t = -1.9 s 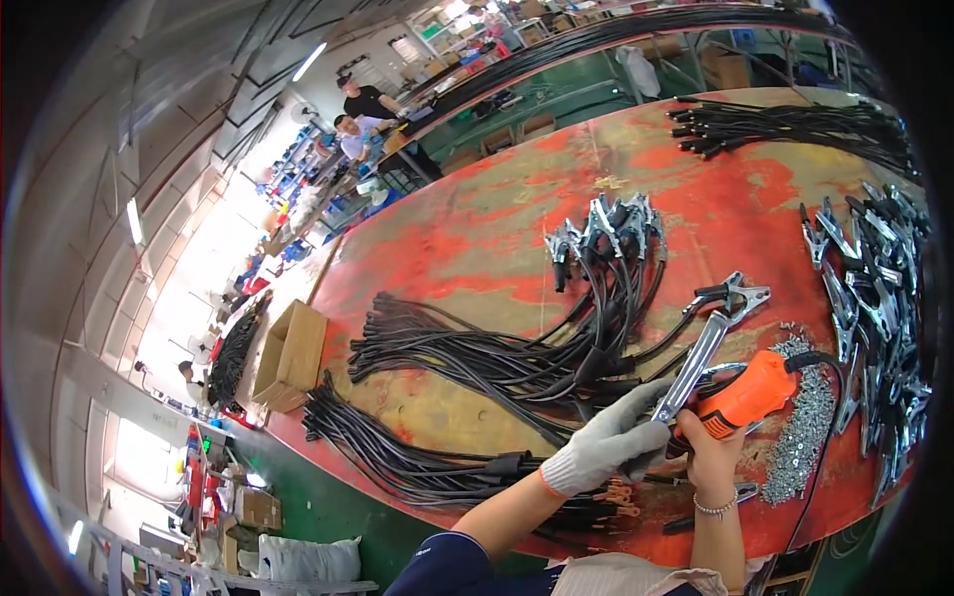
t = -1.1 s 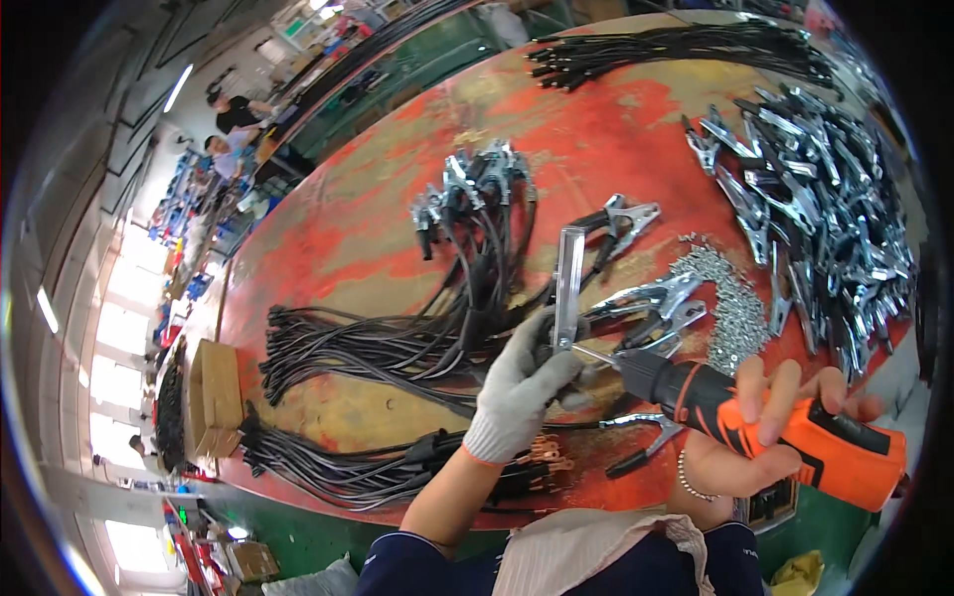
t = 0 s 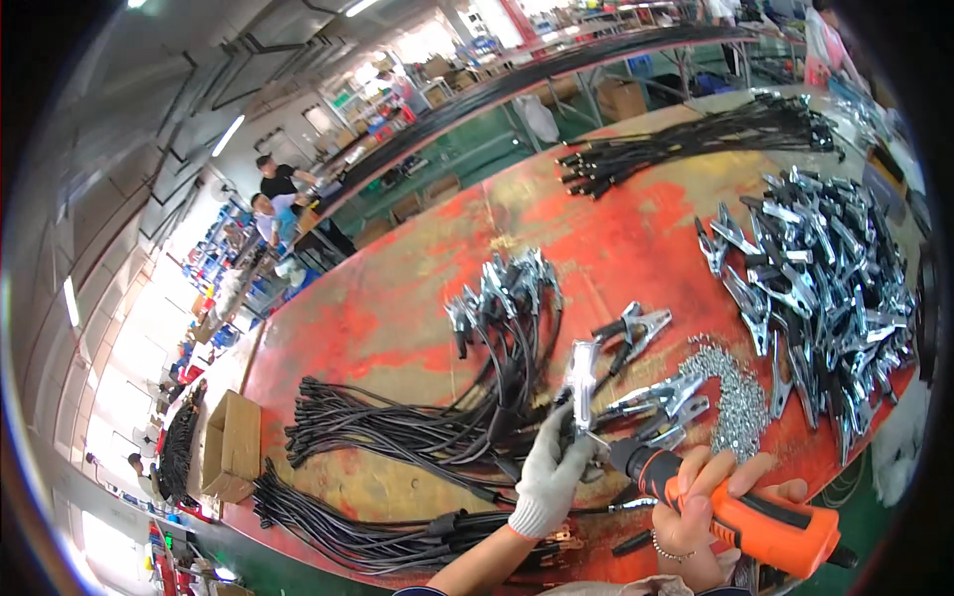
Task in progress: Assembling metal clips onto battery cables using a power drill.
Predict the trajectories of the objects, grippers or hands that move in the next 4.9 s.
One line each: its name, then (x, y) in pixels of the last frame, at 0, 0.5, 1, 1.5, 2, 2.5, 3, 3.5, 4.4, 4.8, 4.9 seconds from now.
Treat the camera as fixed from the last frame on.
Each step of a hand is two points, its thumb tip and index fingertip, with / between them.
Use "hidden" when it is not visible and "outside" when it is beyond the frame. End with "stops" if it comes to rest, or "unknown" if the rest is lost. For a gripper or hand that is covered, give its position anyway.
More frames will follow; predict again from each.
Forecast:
orange power drill: (730, 510) (755, 519) (665, 425) (760, 426) (763, 423) (765, 424) (767, 425) (759, 426) (748, 435) (678, 435) (676, 434)
metal clamp with black cable: (583, 387) (589, 372) (605, 419) hidden hidden hidden hidden hidden hidden hidden hidden
metal clamp with black grip: (639, 332) (639, 332) (639, 332) (639, 332) (638, 321) (634, 320) (653, 343) (653, 333) (588, 318) (599, 401) (610, 405)
metal clamp with black cable: (619, 322) (619, 322) (619, 322) (619, 322) (619, 314) (622, 314) (663, 371) stops
round black socket knob: hidden hidden hidden (717, 410) (713, 413) (719, 412) (721, 412) (718, 410) (686, 432) (610, 440) (611, 438)
black cable with copper lug: (602, 381) (602, 381) (602, 381) (602, 381) (608, 375) (613, 371) (620, 387) (572, 408) hidden hidden hidden
left hand: (597, 441)/(582, 409) (580, 435)/(557, 394) (576, 465)/(575, 427) (510, 289)/(485, 265) (619, 357)/(620, 349) (602, 386)/(592, 367) (628, 388)/(613, 370) (635, 372)/(609, 359) (584, 380)/(588, 368) (580, 465)/(582, 425) (584, 473)/(590, 425)
right hand: (684, 504)/(809, 480) (715, 519)/(803, 459) (595, 459)/(626, 421) (722, 426)/(761, 388) (722, 426)/(758, 391) (727, 426)/(761, 392) (729, 426)/(765, 391) (724, 425)/(761, 393) (697, 449)/(740, 400) (623, 451)/(659, 410) (615, 453)/(652, 410)

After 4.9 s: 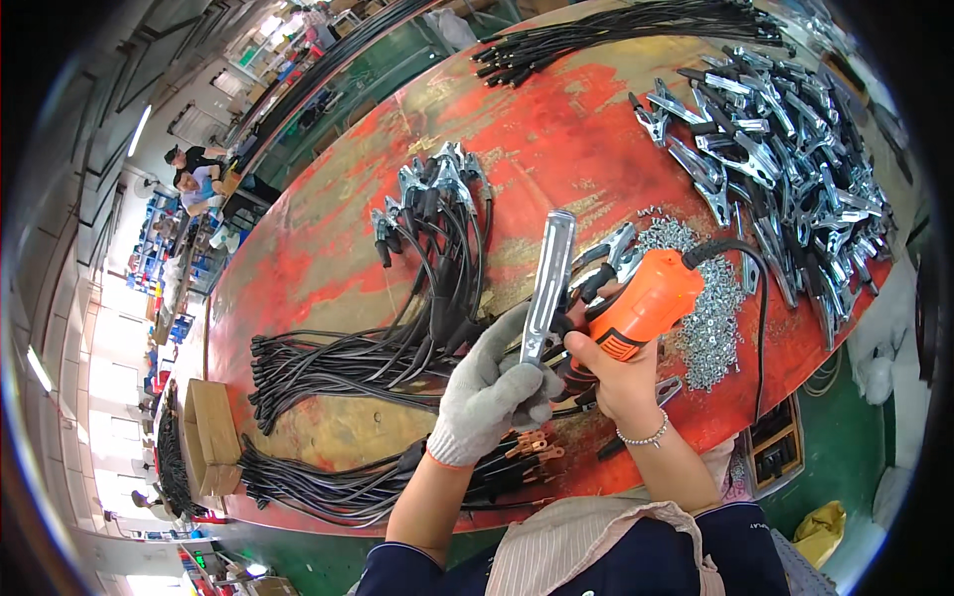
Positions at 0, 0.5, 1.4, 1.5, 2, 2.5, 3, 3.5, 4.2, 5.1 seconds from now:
orange power drill: (635, 314) (630, 313) (738, 411) (738, 413) (754, 396) (772, 379) (790, 349) (774, 408) (753, 399) (852, 433)
metal clamp with black grip: (547, 288) (552, 287) (538, 256) (544, 255) (565, 240) (582, 244) (587, 245) (593, 256) (573, 245) (612, 363)
left hand: (534, 374)/(532, 317) (545, 374)/(545, 317) (561, 328)/(537, 287) (563, 326)/(536, 286) (574, 310)/(549, 276) (584, 310)/(565, 276) (594, 303)/(591, 278) (600, 309)/(595, 286) (594, 305)/(582, 274) (547, 358)/(569, 324)
right hand: (567, 345)/(601, 289) (566, 349)/(595, 287) (737, 469)/(860, 418) (718, 467)/(859, 434) (717, 449)/(856, 413) (774, 446)/(890, 358) (825, 422)/(827, 252) (810, 476)/(810, 336) (681, 363)/(818, 363) (870, 451)/(913, 368)

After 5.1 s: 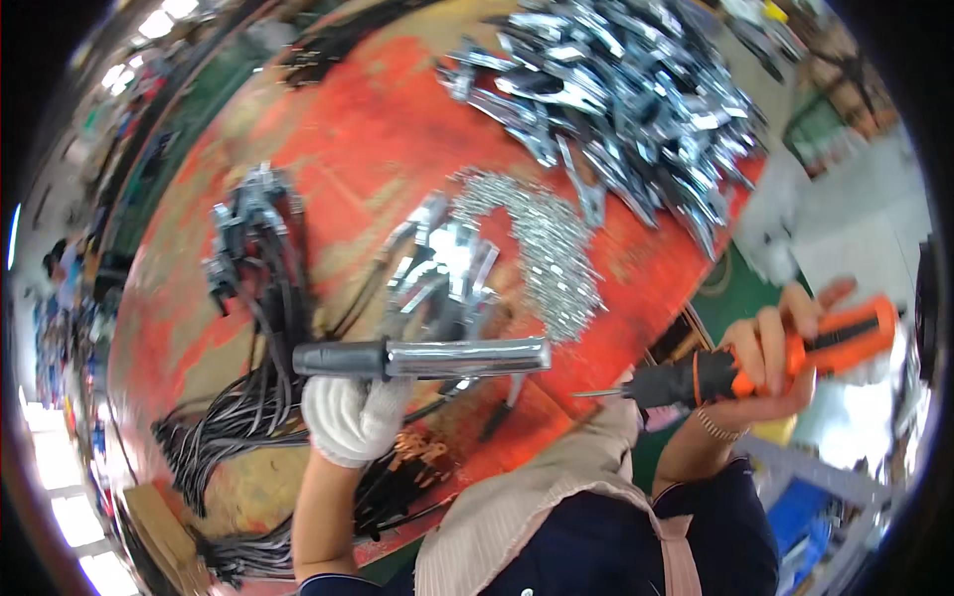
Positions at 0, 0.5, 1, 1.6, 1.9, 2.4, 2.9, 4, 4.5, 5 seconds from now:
orange power drill: (763, 359) (713, 337) (695, 335) (686, 350) (686, 350) (686, 350) (680, 351) (688, 340) stops
metal clamp with black grip: (432, 358) (432, 304) (476, 326) (477, 319) (468, 335) (429, 327) (422, 338) (513, 322) (518, 318) (576, 337)
round black socket knob: hidden hidden hidden hidden hidden hidden hidden (483, 363) (365, 293) (384, 256)
black cable with copper lug: hidden (342, 354) (369, 359) (361, 355) hidden hidden hidden (377, 362) hidden hidden
left hand: (388, 359)/(396, 320) (418, 354)/(405, 312) (455, 379)/(453, 335) (450, 375)/(455, 330) (441, 379)/(450, 342) (418, 362)/(406, 322) (418, 370)/(403, 333) (496, 376)/(493, 340) (385, 303)/(366, 267) (406, 217)/(394, 199)
right hand: (794, 370)/(827, 271) (697, 346)/(718, 335) (679, 343)/(699, 338) (552, 390)/(552, 372) (477, 379)/(475, 360) (657, 424)/(659, 403) (679, 347)/(702, 329) (553, 334)/(552, 305) (553, 335)/(556, 312) (609, 349)/(622, 323)

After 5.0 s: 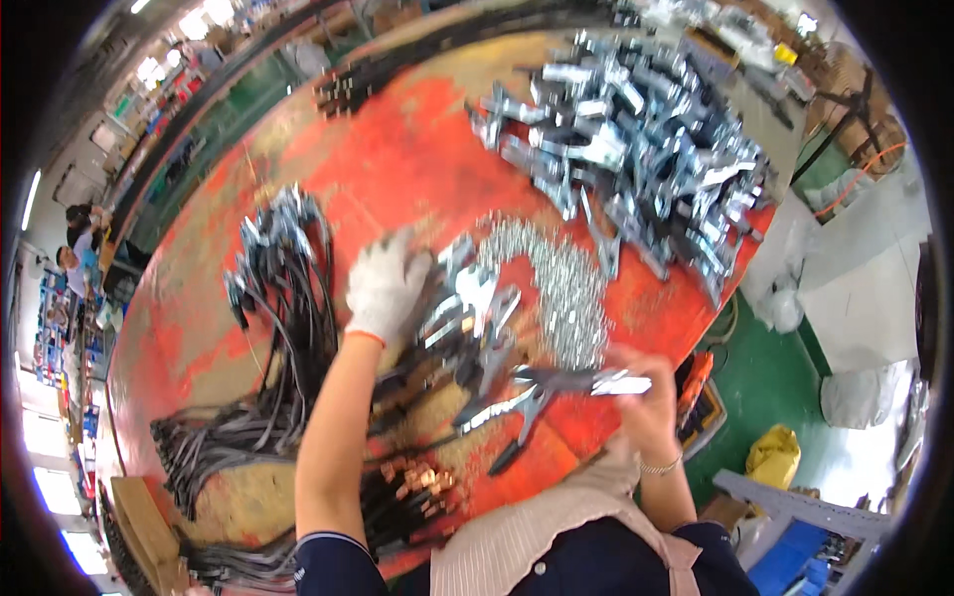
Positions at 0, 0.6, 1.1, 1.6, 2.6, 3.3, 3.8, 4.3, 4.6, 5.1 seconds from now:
metal clamp with black grip: (584, 383) (613, 343) (642, 391) (572, 407) (566, 428) (562, 429) (559, 440) (560, 428) (561, 423) (553, 420)
round black socket knob: (402, 294) (423, 259) stops
black cable with copper lug: hidden hidden (364, 429) (376, 408) (374, 406) (377, 405) (379, 405) (379, 413) stops
left hand: (423, 259)/(411, 240) (456, 343)/(448, 321) (463, 397)/(475, 400) (488, 422)/(484, 407) (492, 432)/(501, 413) (497, 429)/(502, 416) (495, 428)/(509, 409) (497, 433)/(509, 416) (492, 426)/(504, 411) (493, 424)/(502, 411)
right hand: (616, 395)/(630, 370) (664, 373)/(663, 348) (676, 388)/(665, 350) (596, 408)/(604, 364) (584, 439)/(600, 391) (583, 437)/(595, 389) (571, 456)/(588, 403) (579, 434)/(590, 396) (600, 385)/(603, 356) (607, 324)/(611, 316)

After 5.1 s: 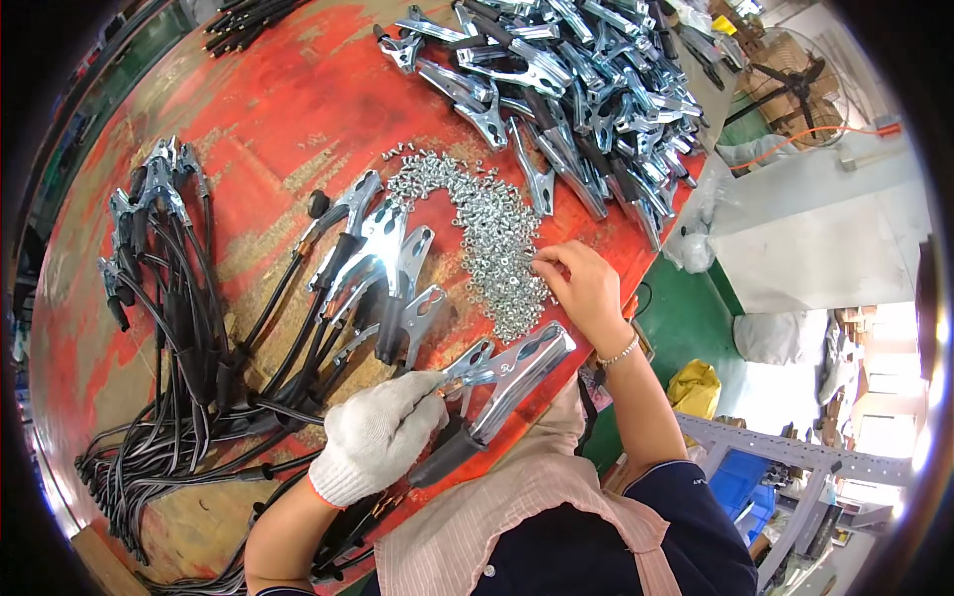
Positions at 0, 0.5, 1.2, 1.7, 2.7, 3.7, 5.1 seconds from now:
metal clamp with black grip: (504, 387) (507, 391) (489, 388) (477, 382) (507, 381) (513, 417) (432, 319)
left hand: (433, 402)/(439, 383) (435, 405)/(441, 386) (439, 404)/(432, 378) (432, 396)/(432, 372) (424, 405)/(428, 375) (431, 411)/(436, 373) (393, 374)/(393, 337)
right hand: (541, 267)/(544, 258) (536, 264)/(548, 263) (532, 268)/(537, 261) (522, 269)/(526, 259) (456, 355)/(456, 343) (467, 368)/(454, 379) (544, 334)/(549, 327)

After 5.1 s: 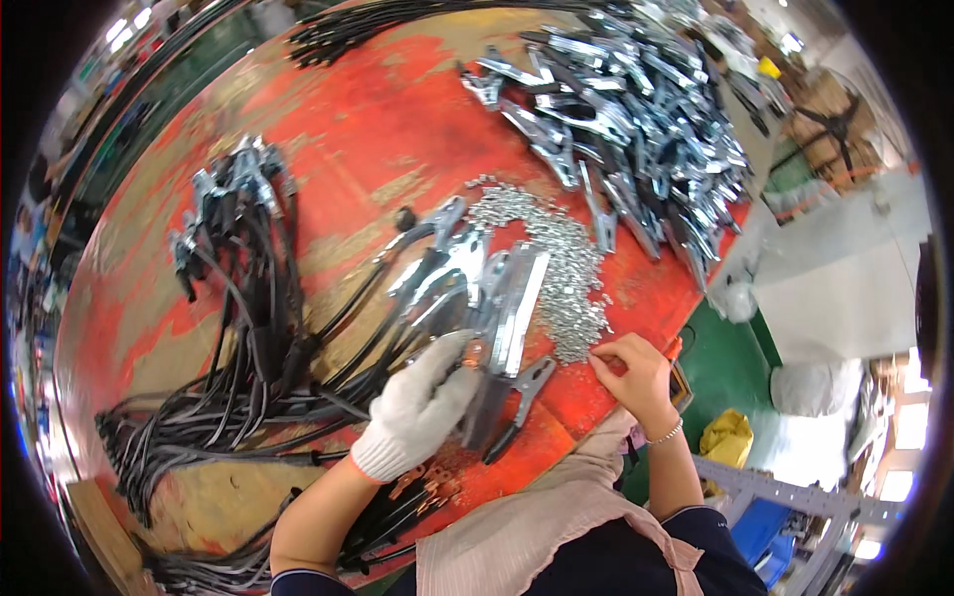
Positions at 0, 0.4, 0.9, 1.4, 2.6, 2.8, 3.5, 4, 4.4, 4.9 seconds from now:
metal clamp with black grip: (504, 331) (528, 330) (524, 334) (515, 336) (488, 328) (492, 328) (495, 330) (522, 338) (538, 350) (537, 343)
right hand: (596, 359)/(602, 352) (510, 350)/(518, 338) (491, 357)/(493, 344) (484, 365)/(487, 352) (488, 371)/(493, 346) (488, 370)/(487, 347) (485, 381)/(466, 353) (502, 372)/(492, 356) (509, 381)/(497, 362) (544, 368)/(548, 318)

